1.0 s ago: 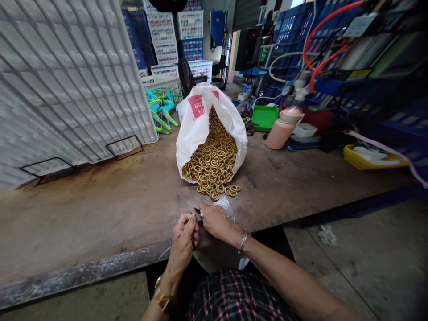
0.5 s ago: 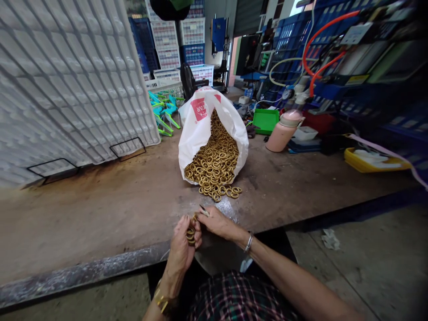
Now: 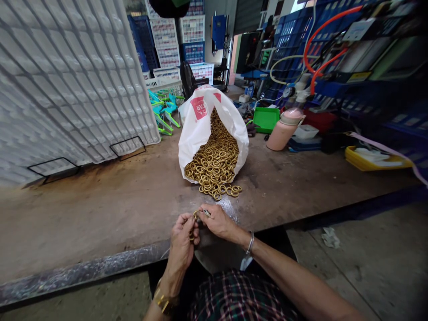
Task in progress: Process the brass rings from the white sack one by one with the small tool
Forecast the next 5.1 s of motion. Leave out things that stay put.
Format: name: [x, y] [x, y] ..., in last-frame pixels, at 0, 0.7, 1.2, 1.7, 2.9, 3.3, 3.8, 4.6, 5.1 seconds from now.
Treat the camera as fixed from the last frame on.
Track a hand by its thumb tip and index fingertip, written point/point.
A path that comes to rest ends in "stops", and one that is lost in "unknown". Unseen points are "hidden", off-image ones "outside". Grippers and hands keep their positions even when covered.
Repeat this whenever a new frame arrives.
small white-handled knife: [207, 213] [207, 209] [208, 210] [208, 209] [218, 199] [217, 198] [216, 205] [212, 209] [209, 211]
brass ring: hidden hidden hidden hidden hidden hidden [207, 210] [199, 219] [199, 218]
left hand: [194, 216]/[192, 219] [199, 213]/[198, 218] [201, 215]/[203, 220] [200, 216]/[200, 221] [196, 217]/[197, 223] [192, 216]/[194, 217] [197, 216]/[197, 213] [199, 222]/[199, 220] [200, 218]/[203, 225]
right hand: [198, 213]/[201, 221] [200, 209]/[204, 218] [201, 209]/[205, 220] [201, 207]/[203, 218] [220, 201]/[217, 194] [218, 200]/[219, 194] [208, 209]/[211, 211] [201, 211]/[204, 220] [200, 213]/[202, 220]

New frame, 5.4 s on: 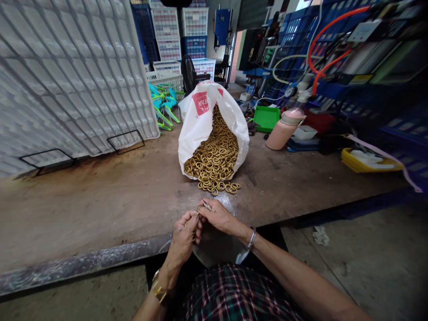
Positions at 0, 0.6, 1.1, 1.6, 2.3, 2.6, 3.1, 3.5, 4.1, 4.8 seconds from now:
small white-handled knife: [207, 206] [205, 212] [201, 216] [203, 213] [216, 194] [214, 201] [211, 208] stops
brass ring: hidden hidden hidden hidden hidden [207, 203] [199, 212] stops
left hand: [198, 214]/[201, 220] [197, 214]/[198, 220] [196, 214]/[198, 220] [199, 218]/[202, 226] [192, 216]/[193, 215] [192, 212]/[191, 216] [195, 212]/[190, 215] [196, 211]/[198, 213] [200, 214]/[201, 214] [199, 213]/[201, 218]
right hand: [199, 208]/[200, 215] [205, 213]/[200, 214] [205, 218]/[199, 216] [210, 215]/[204, 212] [218, 194]/[216, 191] [213, 202]/[209, 199] [204, 207]/[200, 208] [201, 206]/[200, 208] [200, 207]/[201, 213] [201, 205]/[203, 215]

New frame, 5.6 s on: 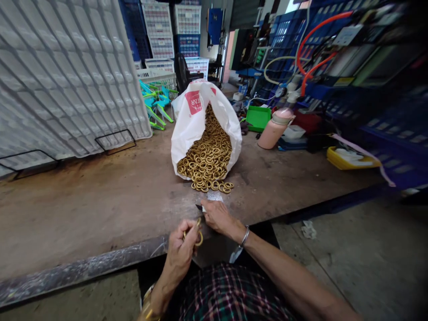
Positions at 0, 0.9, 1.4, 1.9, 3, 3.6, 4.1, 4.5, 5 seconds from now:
small white-handled knife: [202, 209] [232, 187] [231, 190] [234, 190] [210, 200] [209, 204] [208, 207] [202, 215] [202, 213]
brass ring: hidden hidden hidden [231, 189] [199, 204] [198, 208] [197, 212] stops
right hand: [207, 214]/[202, 211] [233, 189]/[232, 185] [235, 196]/[227, 184] [231, 191]/[228, 185] [202, 199]/[204, 207] [201, 205]/[202, 211] [201, 206]/[200, 214] [205, 217]/[198, 215] [205, 216]/[199, 212]

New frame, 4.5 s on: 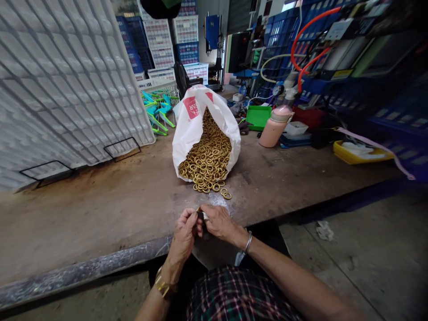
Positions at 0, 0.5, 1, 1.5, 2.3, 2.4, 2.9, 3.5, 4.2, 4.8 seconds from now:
small white-handled knife: [204, 216] [204, 213] [202, 213] [204, 202] [203, 205] [203, 206] [203, 206] [200, 214] [199, 214] [229, 197]
brass ring: [198, 210] [198, 213] [198, 211] [194, 208] [195, 216] [195, 217] [194, 214] [195, 212] [195, 215] [195, 228]
right hand: [206, 217]/[200, 216] [207, 216]/[201, 213] [206, 216]/[202, 213] [198, 204]/[198, 214] [195, 204]/[198, 212] [195, 204]/[200, 213] [194, 206]/[195, 212] [201, 216]/[197, 217] [206, 213]/[202, 211] [230, 200]/[228, 195]

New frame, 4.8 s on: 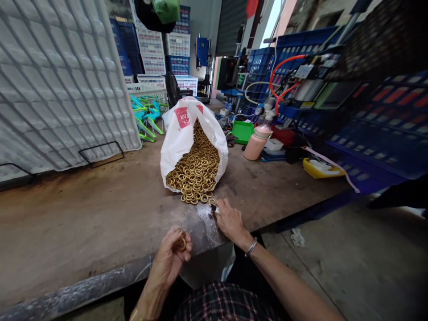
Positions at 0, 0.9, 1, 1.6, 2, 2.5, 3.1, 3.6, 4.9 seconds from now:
small white-handled knife: [216, 209] [193, 222] [193, 220] [192, 219] [192, 217] [185, 230] [190, 213] [188, 197] [192, 215]
brass ring: [212, 203] [182, 229] [182, 229] [181, 228] [181, 228] [180, 229] [187, 230] hidden hidden
left hand: [183, 230]/[183, 232] [184, 229]/[185, 232] [183, 228]/[185, 232] [181, 228]/[182, 233] [180, 228]/[181, 235] [178, 228]/[178, 234] [183, 232]/[184, 239] [175, 229]/[175, 232] [181, 222]/[182, 229]
right hand: [217, 212]/[215, 207] [180, 224]/[184, 230] [180, 224]/[184, 231] [181, 222]/[186, 233] [182, 221]/[185, 232] [188, 233]/[183, 232] [194, 218]/[189, 214] [188, 199]/[187, 195] [182, 218]/[185, 223]

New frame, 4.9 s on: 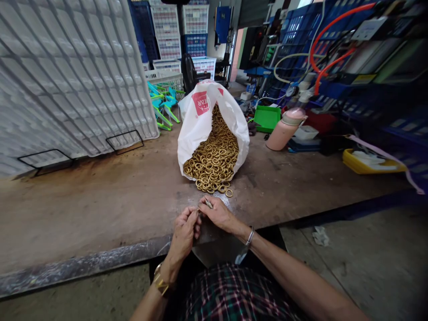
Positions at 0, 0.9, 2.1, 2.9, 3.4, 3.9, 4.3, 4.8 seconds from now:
small white-handled knife: [209, 203] [204, 212] [206, 186] [208, 196] [205, 196] [204, 200] [206, 198] [202, 209]
brass ring: hidden hidden hidden [198, 195] [195, 204] stops
right hand: [200, 205]/[202, 210] [206, 215]/[201, 213] [210, 188]/[206, 183] [204, 195]/[198, 196] [195, 197]/[198, 206] [197, 201]/[198, 207] [198, 200]/[200, 207] [203, 211]/[199, 210]

